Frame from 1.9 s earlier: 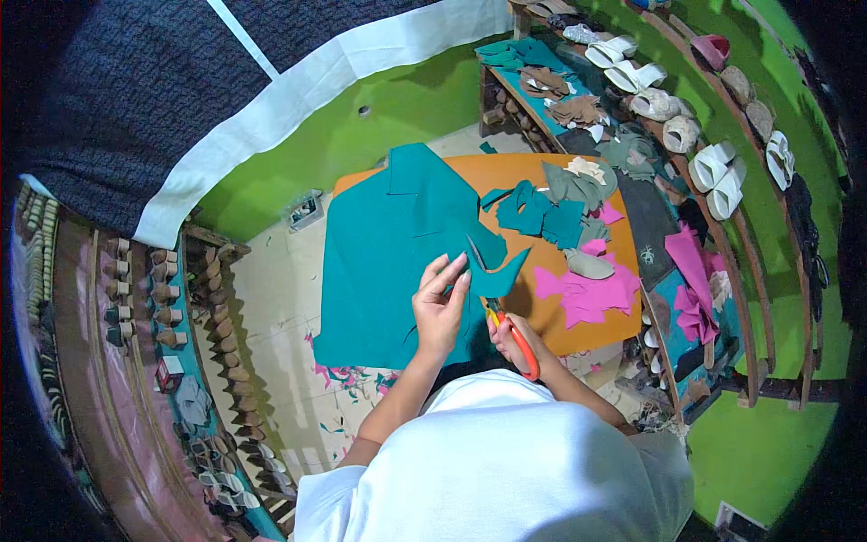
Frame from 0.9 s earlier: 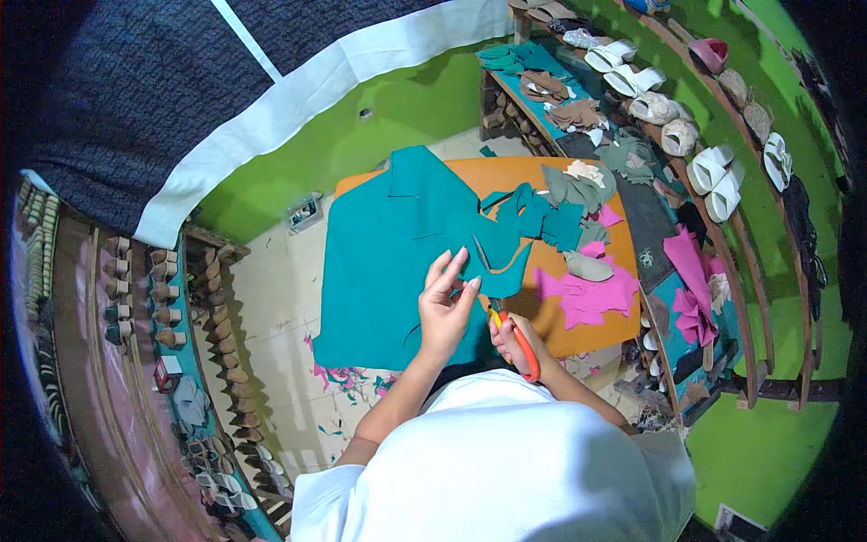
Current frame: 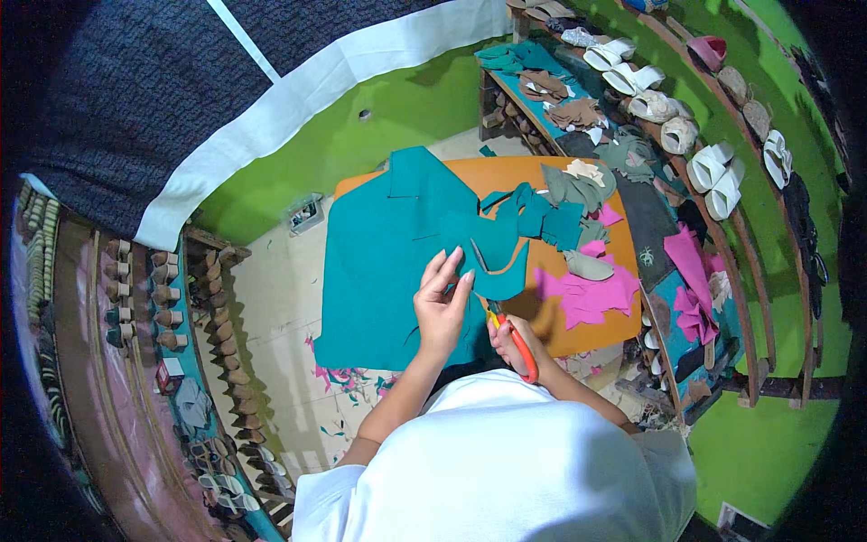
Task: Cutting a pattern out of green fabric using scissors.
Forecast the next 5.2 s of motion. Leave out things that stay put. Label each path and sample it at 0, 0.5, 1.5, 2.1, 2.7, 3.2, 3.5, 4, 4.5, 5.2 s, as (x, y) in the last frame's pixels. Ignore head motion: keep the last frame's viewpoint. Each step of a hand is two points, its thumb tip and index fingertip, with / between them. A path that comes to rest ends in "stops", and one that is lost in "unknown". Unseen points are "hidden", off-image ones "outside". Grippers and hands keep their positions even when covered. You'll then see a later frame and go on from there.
curved teal-green fabric cutout: (488, 285) (488, 287) (492, 293) (489, 296) (485, 298) (481, 300) (479, 300) (473, 301) stops
left hand: (472, 277)/(458, 252) (473, 281)/(461, 255) (482, 290)/(463, 255) (479, 292)/(464, 256) (478, 293)/(467, 255) (474, 294)/(464, 254) (472, 294)/(467, 253) (469, 298)/(468, 257) (461, 296)/(469, 260) (460, 295)/(476, 258)

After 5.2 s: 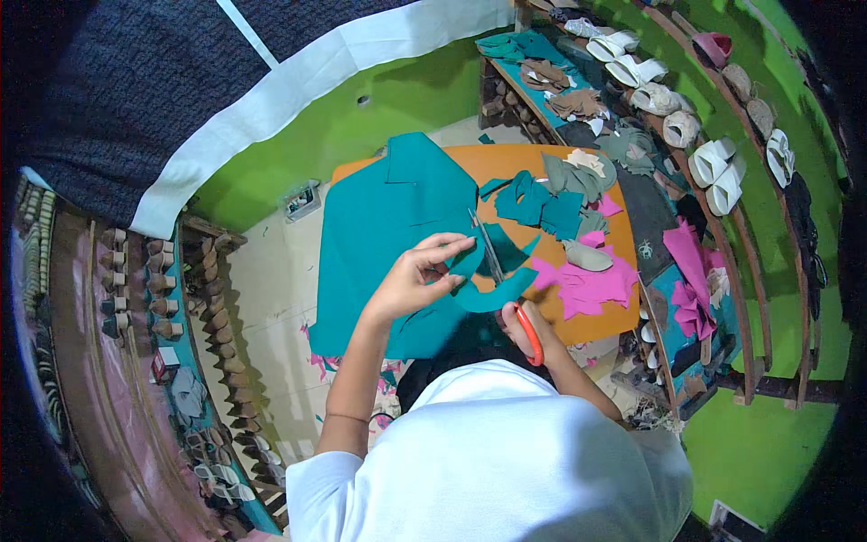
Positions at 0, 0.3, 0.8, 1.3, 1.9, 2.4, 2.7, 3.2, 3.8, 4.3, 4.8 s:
scissors with orange and yellow handles: (503, 285) (504, 283) (503, 282) (503, 282) (513, 290) (526, 262) (553, 234) (524, 257) (507, 262) (503, 275) (494, 275)
large teal-green fabric sheet: (385, 247) (385, 247) (385, 247) (385, 247) (385, 247) (385, 247) (385, 247) (401, 258) (401, 264) stops
curved teal-green fabric cutout: (467, 294) (469, 295) (466, 300) (462, 303) (454, 274) (491, 288) (509, 243) (515, 253) stops
left hand: (457, 283)/(474, 245) (461, 283)/(478, 245) (457, 282)/(478, 245) (453, 282)/(476, 246) (443, 261)/(445, 255) (490, 286)/(492, 266) (477, 246)/(456, 212) (466, 288)/(450, 261) (496, 319)/(489, 326) (426, 306)/(392, 287) (436, 290)/(430, 289)
right hand: (501, 309)/(508, 326) (504, 311)/(507, 325) (505, 309)/(504, 324) (506, 306)/(504, 326) (523, 298)/(518, 324) (495, 290)/(506, 282) (531, 244)/(540, 247) (516, 271)/(524, 272) (501, 283)/(506, 286) (500, 292)/(502, 296) (484, 291)/(490, 299)

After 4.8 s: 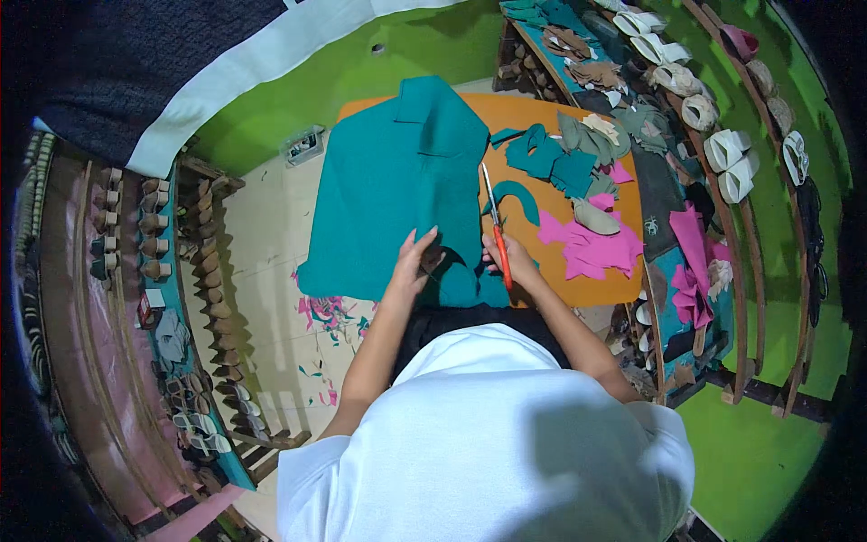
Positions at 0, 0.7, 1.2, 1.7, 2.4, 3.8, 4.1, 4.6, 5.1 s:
scissors with orange and yellow handles: (496, 224) (502, 201) (532, 197) (532, 251) (521, 224) (523, 217) stops
large teal-green fabric sheet: (400, 201) (410, 202) (406, 199) (419, 195) (426, 200) stops
left hand: (433, 232)/(427, 232) (456, 238)/(456, 212) (465, 221)/(459, 198) (482, 219)/(462, 183) (460, 261)/(479, 211) (483, 265)/(492, 225) unknown
right hand: (484, 238)/(489, 249) (492, 236)/(503, 223) (521, 216)/(530, 207) (529, 263)/(514, 278) (521, 228)/(502, 252) (519, 227)/(506, 252) (518, 226)/(506, 248) (522, 226)/(512, 249) (527, 226)/(516, 251)

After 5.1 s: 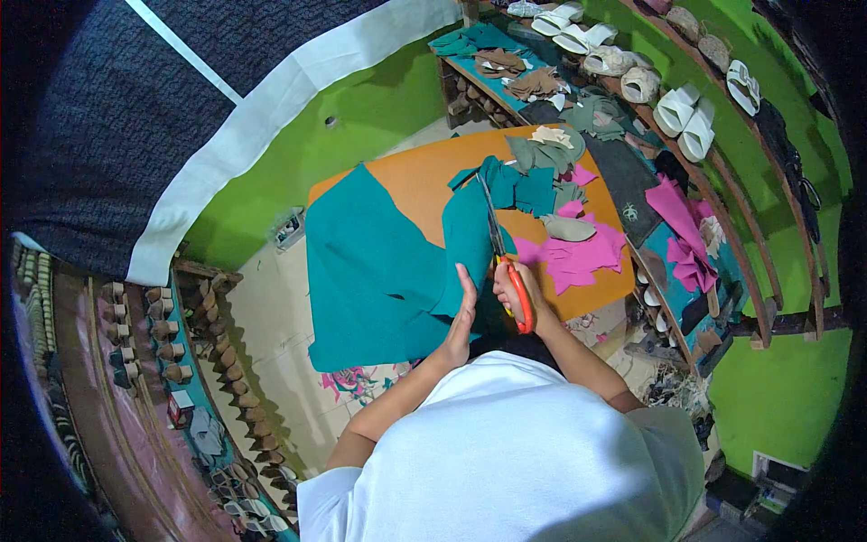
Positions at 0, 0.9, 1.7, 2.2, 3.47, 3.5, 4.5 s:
scissors with orange and yellow handles: (500, 252) (507, 250) (507, 250) (508, 245) (484, 229) (483, 229) (498, 305)
large teal-green fabric sheet: (387, 274) hidden (386, 274) (386, 273) (370, 285) (369, 284) (362, 283)
right hand: (499, 262)/(497, 286) (507, 260)/(503, 285) (507, 256)/(503, 282) (506, 254)/(506, 278) (452, 271)/(472, 260) (450, 270)/(471, 259) (506, 323)/(504, 328)

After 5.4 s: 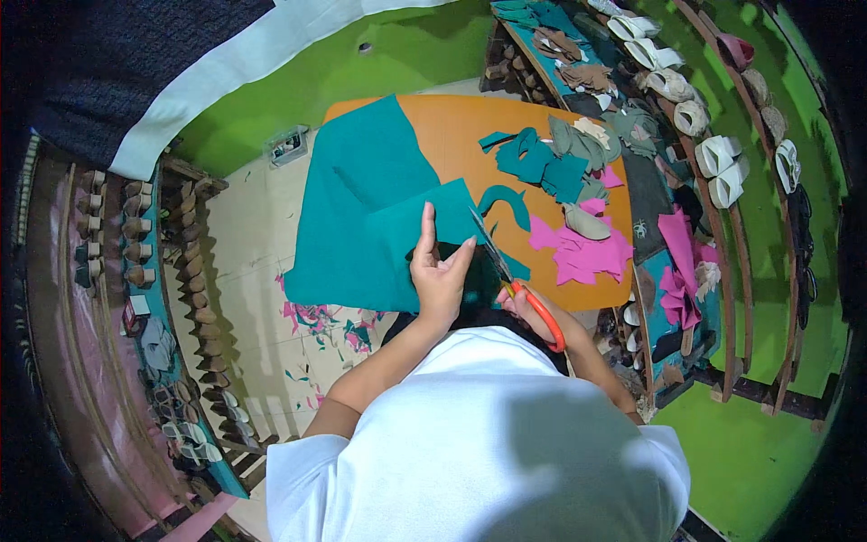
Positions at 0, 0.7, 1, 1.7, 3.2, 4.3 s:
left hand: (472, 245)/(428, 205) (473, 244)/(429, 206) (474, 246)/(431, 206) (481, 249)/(436, 204) (487, 257)/(449, 209) (475, 244)/(450, 207)
right hand: (518, 293)/(503, 301) (511, 294)/(506, 303) (513, 297)/(510, 304) stops

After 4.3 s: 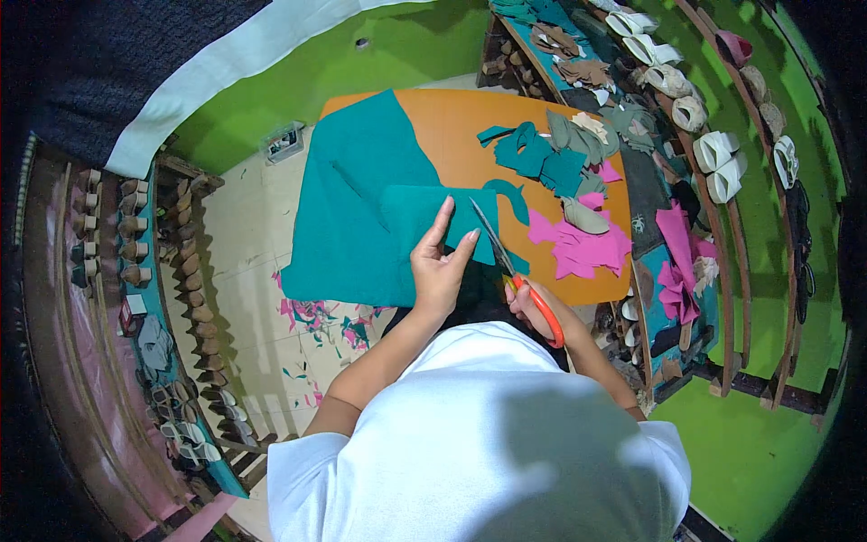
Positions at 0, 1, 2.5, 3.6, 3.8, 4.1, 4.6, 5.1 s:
left hand: (476, 237)/(451, 200) (478, 242)/(454, 201) (474, 257)/(453, 209) (469, 248)/(439, 204) (471, 250)/(445, 207) (469, 253)/(444, 206) (470, 257)/(444, 203) (468, 260)/(444, 202)

